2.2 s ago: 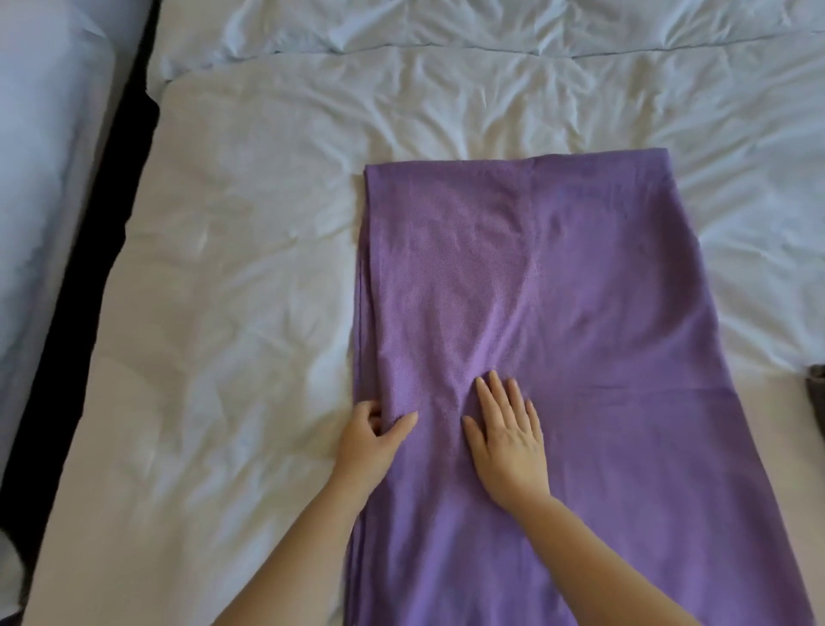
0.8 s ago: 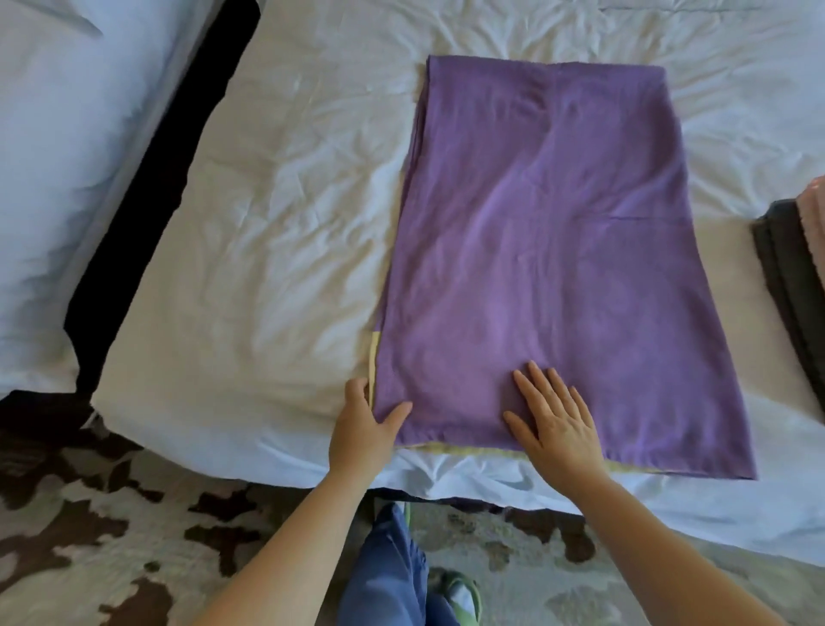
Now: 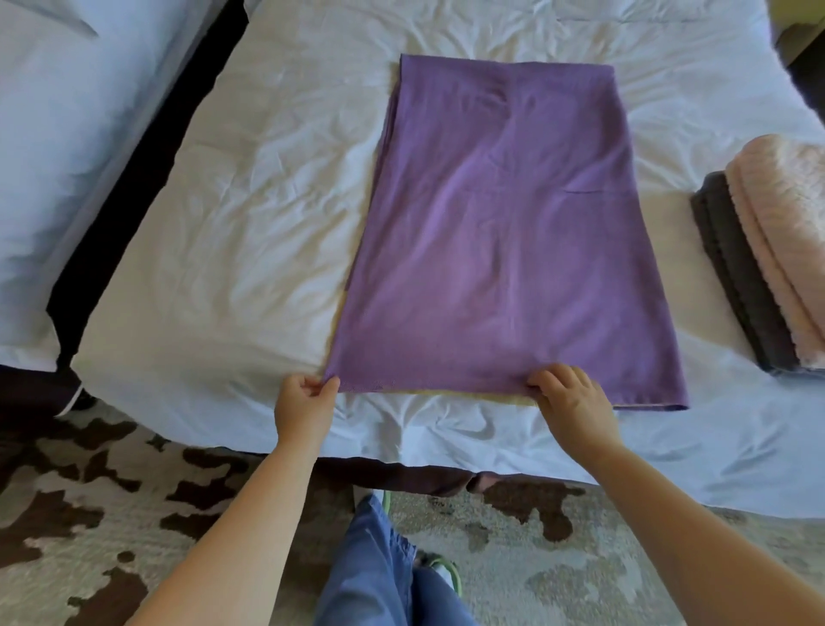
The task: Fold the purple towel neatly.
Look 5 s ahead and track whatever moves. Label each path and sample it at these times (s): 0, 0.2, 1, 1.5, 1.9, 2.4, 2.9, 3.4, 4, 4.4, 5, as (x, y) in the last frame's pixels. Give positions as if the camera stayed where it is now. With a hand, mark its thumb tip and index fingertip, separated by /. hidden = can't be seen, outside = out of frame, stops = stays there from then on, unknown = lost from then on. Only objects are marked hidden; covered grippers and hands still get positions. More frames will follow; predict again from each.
purple towel: (509, 235) (509, 233) (524, 236) (545, 133) (522, 107) (513, 109) (505, 142) (509, 122) (497, 193) (493, 211) (493, 214)
left hand: (337, 378)/(323, 385) (390, 379)/(376, 356) (360, 391)/(374, 367) (337, 211)/(343, 202) (360, 54)/(365, 44) (397, 13)/(396, 6) (421, 111)/(405, 89) (391, 155)/(380, 166) (356, 233)/(344, 239) (348, 261)/(331, 263) (342, 253)/(330, 261)
right hand: (539, 397)/(538, 386) (616, 408)/(611, 381) (713, 424)/(695, 408) (759, 300)/(751, 277) (723, 123)/(723, 113) (665, 39)/(660, 41) (604, 127)/(618, 117) (627, 195)/(629, 206) (634, 289)/(640, 301) (633, 311)/(646, 316) (648, 312)/(650, 318)

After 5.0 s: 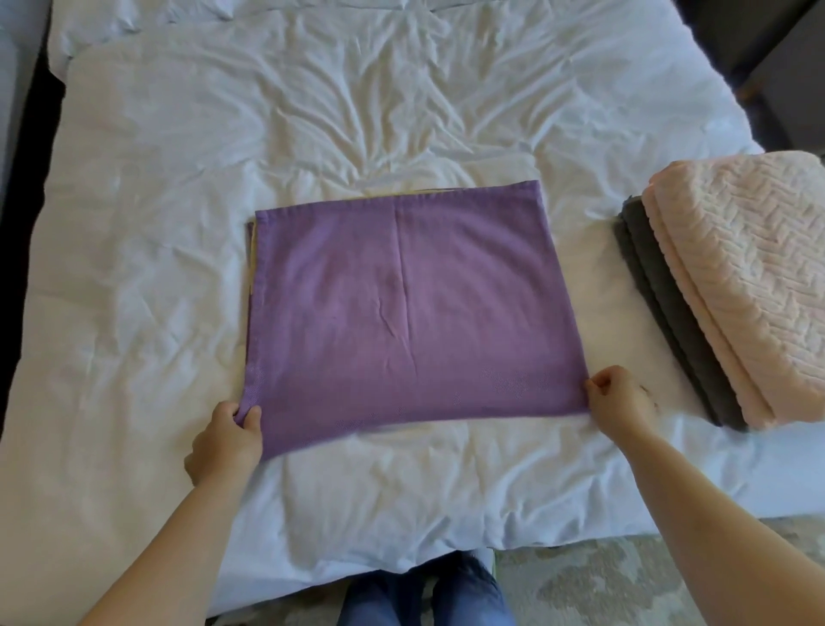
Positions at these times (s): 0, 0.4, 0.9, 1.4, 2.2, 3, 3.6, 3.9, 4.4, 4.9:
purple towel: (407, 312) (411, 314) (409, 320) (402, 307) (418, 301) (406, 308) (407, 311) (410, 312) (419, 309) (491, 300)
left hand: (250, 407)/(239, 419) (276, 341)/(255, 343) (270, 230)/(264, 236) (263, 215)/(247, 209) (381, 198)/(379, 198) (392, 314)/(395, 283) (308, 379)/(296, 358) (294, 391)/(252, 380) (308, 357)/(290, 350) (568, 385)/(563, 349)
right hand: (592, 381)/(595, 388) (472, 346)/(484, 311) (411, 266)/(423, 238) (410, 204)/(418, 184) (514, 184)/(520, 187) (428, 280)/(437, 252) (380, 377)/(381, 341) (493, 384)/(512, 347) (549, 381)/(567, 347) (591, 371)/(581, 369)

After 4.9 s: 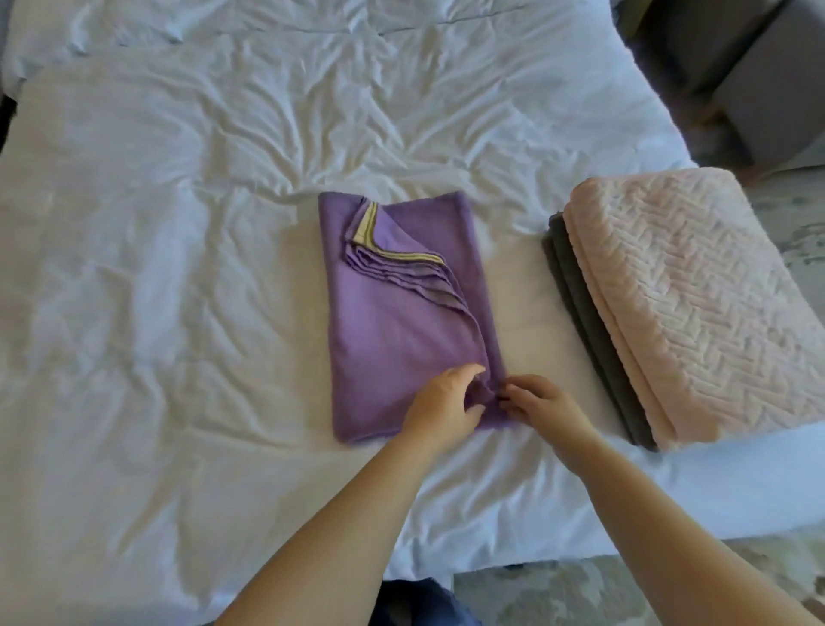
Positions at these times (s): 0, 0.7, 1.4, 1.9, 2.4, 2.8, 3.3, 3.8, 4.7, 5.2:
purple towel: (407, 316) (414, 320) (410, 325) (416, 312) (416, 299) (413, 298) (415, 298) (412, 308) (407, 313) (460, 200)
left hand: (479, 404)/(479, 366) (343, 454)/(367, 411) (350, 282)/(336, 247) (382, 263)/(378, 236) (388, 236)/(379, 210) (352, 193)/(349, 200) (364, 192)/(358, 189) (385, 277)/(379, 246) (373, 392)/(354, 388) (352, 147)/(374, 146)
right hand: (507, 389)/(498, 386) (490, 401)/(503, 392) (412, 294)/(419, 244) (448, 226)/(451, 231) (461, 196)/(479, 193) (450, 180)/(452, 180) (457, 178)/(459, 171) (438, 261)/(454, 233) (476, 384)/(492, 386) (561, 205)/(571, 218)

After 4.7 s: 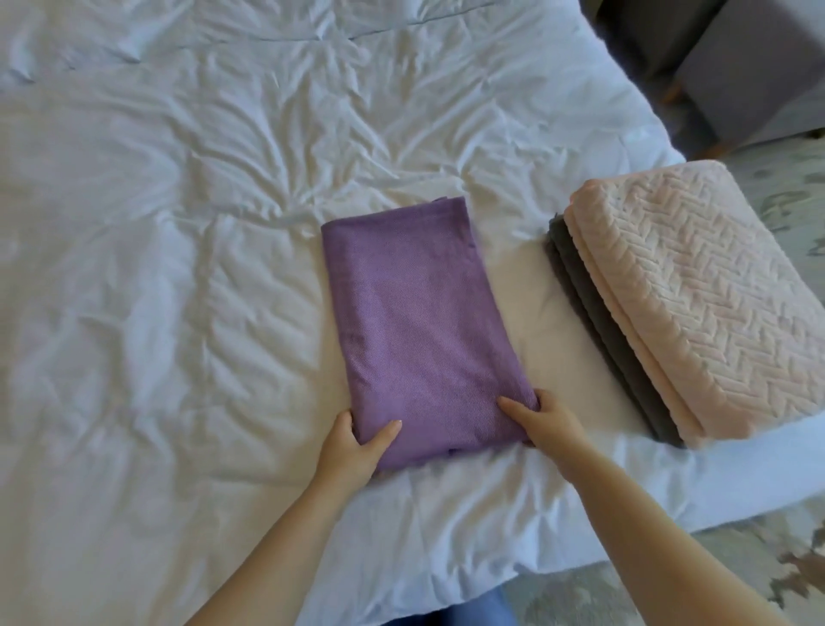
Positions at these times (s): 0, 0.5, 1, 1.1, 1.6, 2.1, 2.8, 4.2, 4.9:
purple towel: (419, 333) (485, 227) outside outside outside outside (743, 285) (725, 283) (768, 292)
left hand: (396, 420)/(374, 417) (370, 183)/(394, 181) outside outside outside outside (704, 386)/(681, 386) (655, 248)/(633, 265) (709, 363)/(698, 390)
right hand: (498, 398)/(513, 397) (584, 221)/(595, 233) outside outside outside outside outside (768, 231)/(750, 251) outside/(822, 312)

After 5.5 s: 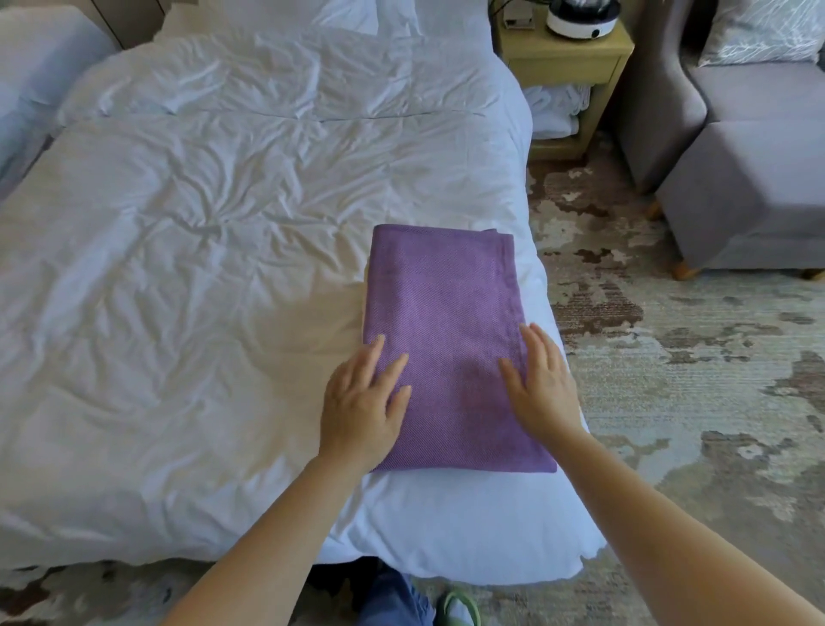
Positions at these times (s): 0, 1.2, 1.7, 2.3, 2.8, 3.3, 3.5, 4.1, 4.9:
purple towel: (449, 348) (442, 328) (442, 334) (438, 345) (434, 349) (432, 352) (433, 350) (433, 351) (449, 354)
left hand: (405, 385)/(400, 354) (381, 235)/(377, 225) (375, 230)/(375, 230) (430, 296)/(428, 269) (425, 374)/(413, 336) (422, 387)/(418, 350) (425, 385)/(418, 351) (457, 288)/(465, 248) (410, 257)/(411, 288)
right hand: (501, 359)/(525, 324) (486, 238)/(495, 242) (478, 233)/(490, 235) (455, 296)/(475, 269) (459, 372)/(476, 337) (455, 394)/(470, 357) (455, 390)/(470, 355) (487, 387)/(531, 395) (574, 369)/(568, 373)

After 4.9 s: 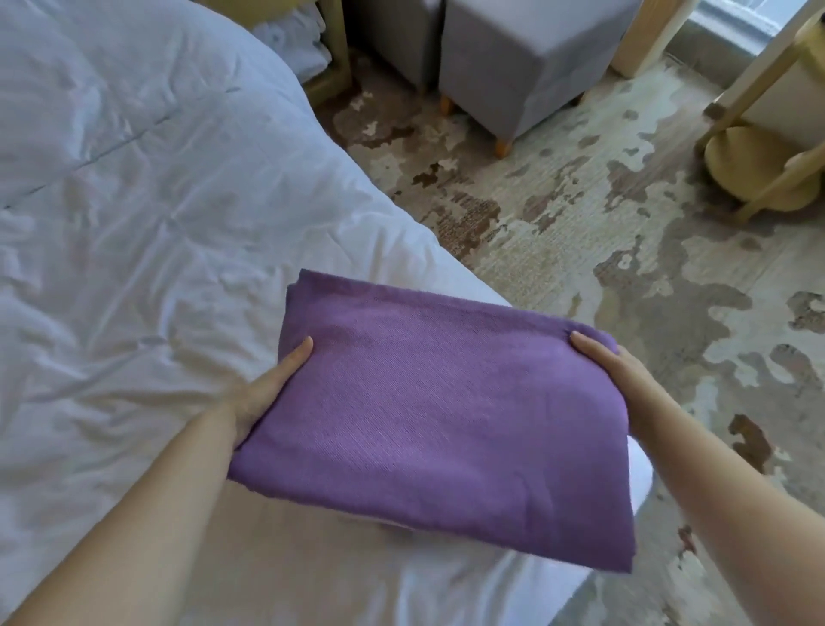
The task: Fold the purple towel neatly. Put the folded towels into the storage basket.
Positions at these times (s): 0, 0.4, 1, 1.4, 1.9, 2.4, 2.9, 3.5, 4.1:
purple towel: (445, 413) (444, 410) (446, 415) (442, 414) (543, 368) outside outside outside outside
left hand: (317, 341)/(338, 366) (312, 366)/(278, 337) (342, 376)/(310, 345) (318, 372)/(338, 390) (374, 289)/(393, 338) outside outside outside outside
right hand: (572, 336)/(559, 338) (539, 381)/(556, 327) (550, 377)/(562, 345) (564, 370)/(548, 376) (718, 351)/(662, 372) outside outside outside outside

